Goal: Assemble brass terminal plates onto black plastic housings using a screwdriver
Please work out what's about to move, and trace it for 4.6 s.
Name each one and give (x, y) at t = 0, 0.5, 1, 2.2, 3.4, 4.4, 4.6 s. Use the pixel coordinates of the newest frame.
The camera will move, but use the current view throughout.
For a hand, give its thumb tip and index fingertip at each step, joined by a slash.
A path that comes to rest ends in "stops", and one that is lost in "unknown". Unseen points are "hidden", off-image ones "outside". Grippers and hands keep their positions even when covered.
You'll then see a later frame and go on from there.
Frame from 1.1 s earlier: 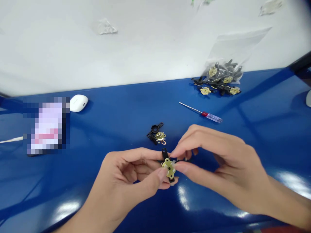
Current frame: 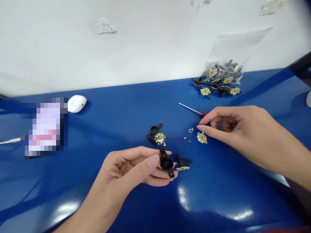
small copper contact ring: (191, 130) (190, 130) (177, 164) (168, 164) (167, 165) (168, 168) (169, 168)
left hand: (165, 154)/(169, 155) (163, 154)/(169, 157) (166, 158)/(170, 151) (179, 181)/(168, 160) (176, 171)/(170, 159) (178, 174)/(173, 160) (178, 174)/(173, 158)
right hand: (194, 129)/(202, 132) (188, 130)/(193, 132) (176, 167)/(178, 166) (173, 160)/(177, 167) (170, 160)/(171, 163) (171, 165)/(171, 166) (171, 163)/(171, 165)

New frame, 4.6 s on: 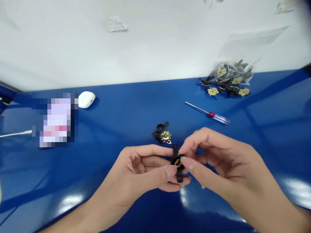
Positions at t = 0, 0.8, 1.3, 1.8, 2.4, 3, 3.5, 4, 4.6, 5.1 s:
black plastic housing: (177, 163) (176, 158) (175, 156) (176, 156) (175, 155) (174, 152) stops
small copper contact ring: (178, 163) (177, 158) (176, 156) (176, 155) (175, 154) (175, 152) stops
screwdriver with purple and red handle: (208, 113) (208, 113) (214, 105) (217, 111) (224, 121) (220, 144) (214, 148) (235, 129) (221, 134) (222, 136)
small screw: hidden (197, 139) (197, 139) (197, 139) (201, 145) (185, 179) (184, 181) hidden hidden hidden
left hand: (188, 169)/(183, 154) (181, 158)/(179, 152) (179, 157)/(179, 149) (178, 155)/(179, 149) (181, 158)/(180, 148) (191, 190)/(179, 145) (191, 183)/(179, 147) (190, 184)/(177, 148) (189, 183)/(176, 149) (188, 180)/(175, 146)
right hand: (179, 159)/(180, 160) (214, 114)/(216, 108) (216, 113)/(219, 111) unknown

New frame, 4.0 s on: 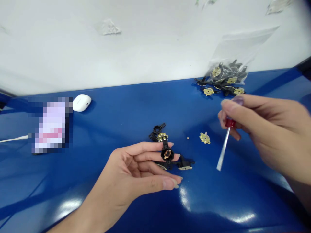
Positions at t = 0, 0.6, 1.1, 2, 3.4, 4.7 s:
black plastic housing: (167, 154) (167, 155) (167, 154) (175, 161) (170, 160) (169, 168)
brass terminal plate: (205, 138) (205, 138) (205, 139) (176, 166) (171, 163) (170, 168)
screwdriver with purple and red handle: (228, 130) (217, 135) stops
left hand: (185, 187)/(172, 151) (184, 187)/(171, 152) (183, 184)/(171, 148) (187, 197)/(177, 155) (176, 162)/(177, 158) (181, 176)/(174, 163)
right hand: (220, 104)/(224, 126) (202, 120)/(210, 116) (203, 134)/(207, 135) (175, 169)/(187, 172) (173, 165)/(179, 165) (173, 161)/(181, 173)

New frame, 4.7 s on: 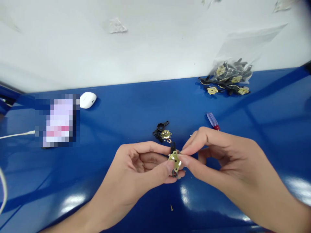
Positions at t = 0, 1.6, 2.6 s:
black plastic housing: (174, 161) (167, 153) (169, 153)
brass terminal plate: (175, 161) (168, 154) (171, 154)
screwdriver with purple and red handle: (217, 129) (222, 158) hidden
left hand: (186, 169)/(179, 157) (174, 154)/(168, 151) (183, 164)/(171, 150)
right hand: (178, 155)/(186, 166) (210, 153)/(220, 162) unknown

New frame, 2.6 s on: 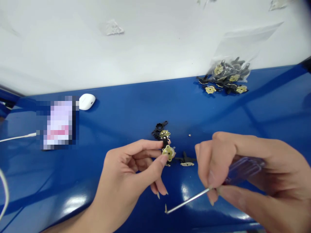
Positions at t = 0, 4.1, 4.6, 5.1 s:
black plastic housing: (167, 152) (175, 156) (169, 157) (176, 161)
brass terminal plate: (169, 153) (175, 159) (170, 158) (177, 164)
left hand: (181, 163)/(169, 149) (180, 158)/(180, 151) (173, 157)/(173, 152) (183, 165)/(183, 160)

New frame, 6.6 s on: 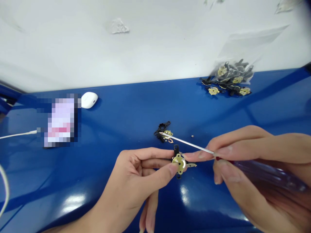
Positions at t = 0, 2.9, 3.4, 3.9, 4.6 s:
black plastic housing: (177, 161) (168, 156) (167, 156) (173, 163) (174, 176)
brass terminal plate: (179, 163) (170, 159) (170, 158) (175, 165) (175, 173)
left hand: (186, 165)/(183, 155) (168, 162)/(168, 159) (169, 162)/(170, 158) (184, 173)/(177, 168) (180, 166)/(179, 185)

